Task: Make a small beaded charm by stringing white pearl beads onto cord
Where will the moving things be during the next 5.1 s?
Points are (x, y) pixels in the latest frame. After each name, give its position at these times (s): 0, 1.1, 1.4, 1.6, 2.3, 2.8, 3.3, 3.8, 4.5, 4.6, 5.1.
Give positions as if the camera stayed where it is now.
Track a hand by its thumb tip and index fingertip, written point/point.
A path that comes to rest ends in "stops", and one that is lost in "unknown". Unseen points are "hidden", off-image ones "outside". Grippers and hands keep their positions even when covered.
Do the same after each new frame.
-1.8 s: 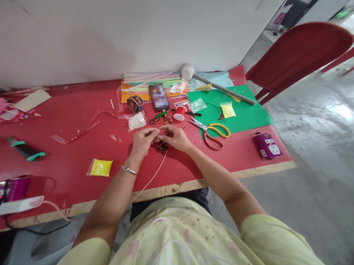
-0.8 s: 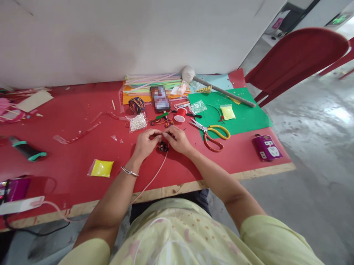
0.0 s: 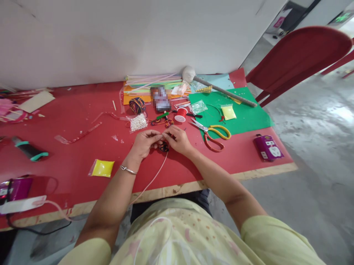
scissors with red and yellow handles: (211, 134) (211, 134) (211, 134) (211, 134) (211, 134) (210, 133) (198, 143) (180, 158) (180, 154) (180, 153) (177, 154)
red cord with white pearl beads: (163, 138) (158, 132) (158, 132) (158, 136) (163, 136) (156, 138) (155, 140) (154, 140) (156, 143) (155, 143) (162, 141)
left hand: (164, 136)/(161, 135) (153, 132)/(153, 134) (153, 131)/(151, 136) (155, 133)/(150, 136) (162, 134)/(162, 134) (154, 132)/(153, 134) (156, 133)/(155, 134) (156, 133)/(154, 134) (158, 135)/(158, 136) (158, 135)/(157, 137) (162, 138)/(162, 130)
right hand: (165, 134)/(164, 137) (172, 126)/(171, 128) (172, 125)/(172, 128) (170, 127)/(170, 130) (167, 130)/(165, 130) (215, 143)/(215, 131) unknown

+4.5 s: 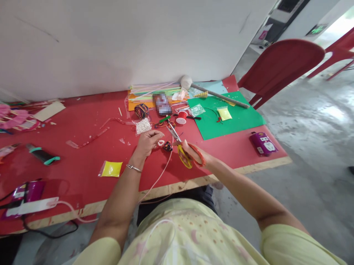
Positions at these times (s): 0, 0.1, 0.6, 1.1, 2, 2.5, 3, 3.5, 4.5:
scissors with red and yellow handles: (185, 149) (185, 149) (182, 150) (179, 151) (212, 130) (217, 132) stops
red cord with white pearl beads: (161, 143) (161, 143) (166, 140) (167, 144) (163, 132) (158, 140) (161, 132) (172, 135) (166, 129)
left hand: (163, 135)/(162, 137) (163, 135)/(162, 137) (167, 138)/(166, 131) (168, 137)/(169, 138) (164, 131)/(164, 129) (161, 131)/(163, 130) (158, 129)/(160, 128) (149, 126)/(149, 125) (147, 130)/(149, 131)
right hand: (183, 141)/(173, 146) (184, 141)/(173, 146) (180, 142)/(174, 151) (177, 144)/(169, 152) (207, 134)/(213, 126) (182, 134)/(178, 129) (160, 136)/(156, 135) (167, 129)/(167, 132) (166, 127)/(164, 130)

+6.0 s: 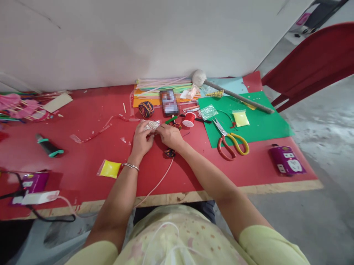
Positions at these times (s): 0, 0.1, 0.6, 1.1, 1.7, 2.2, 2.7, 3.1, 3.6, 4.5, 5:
red cord with white pearl beads: (157, 131) (157, 131) (157, 131) (161, 135) (172, 143) (168, 142) (169, 145) (169, 145) (168, 144) (166, 148) (161, 149)
left hand: (152, 135)/(155, 133) (152, 135)/(155, 134) (153, 136)/(156, 133) (160, 138)/(161, 135) (162, 138)/(160, 139) (165, 140)/(163, 135) unknown
right hand: (161, 132)/(157, 132) (161, 132)/(158, 132) (161, 132)/(158, 132) (163, 135)/(160, 137) (170, 138)/(170, 142) (168, 140)/(168, 143) (167, 146)/(169, 151) (170, 146)/(164, 130) (167, 144)/(166, 145) (218, 119)/(217, 117) (223, 119)/(222, 117)

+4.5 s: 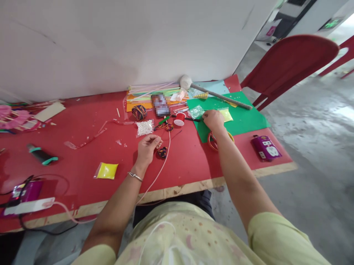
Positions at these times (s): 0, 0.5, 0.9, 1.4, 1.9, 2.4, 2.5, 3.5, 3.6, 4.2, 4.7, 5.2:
red cord with white pearl beads: (160, 144) (156, 146) (156, 144) (160, 143) (164, 148) (169, 145) (169, 146) (161, 136) (161, 136) (161, 136) (161, 136) (164, 141)
left hand: (160, 137)/(159, 139) (157, 136)/(157, 136) (157, 136)/(157, 136) (158, 137)/(158, 134) (156, 136)/(156, 136) (143, 133)/(140, 135) (148, 133)/(145, 135) (160, 137)/(159, 135) (160, 137)/(159, 135) (160, 138)/(160, 135) (162, 138)/(160, 134) (161, 138)/(160, 132)
right hand: (205, 116)/(204, 115) (209, 116)/(208, 114) (167, 127)/(167, 128) (162, 133)/(163, 133) (158, 140)/(157, 140) (163, 134)/(165, 137) (162, 135)/(164, 138) stops

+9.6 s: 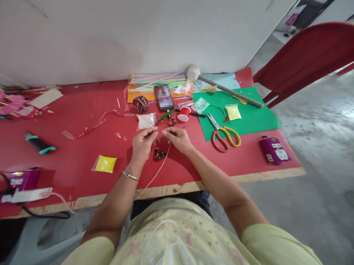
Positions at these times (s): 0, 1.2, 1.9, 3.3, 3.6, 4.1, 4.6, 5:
red cord with white pearl beads: (165, 139) (164, 134) (164, 133) (163, 133) (164, 133) (165, 132) (161, 137) (162, 136)
left hand: (158, 132)/(157, 128) (163, 136)/(164, 133) (163, 136)/(165, 133) (164, 136)/(165, 134) (165, 136)/(166, 135) (165, 136)/(163, 127) (159, 132)/(160, 131) (162, 133)/(163, 133)

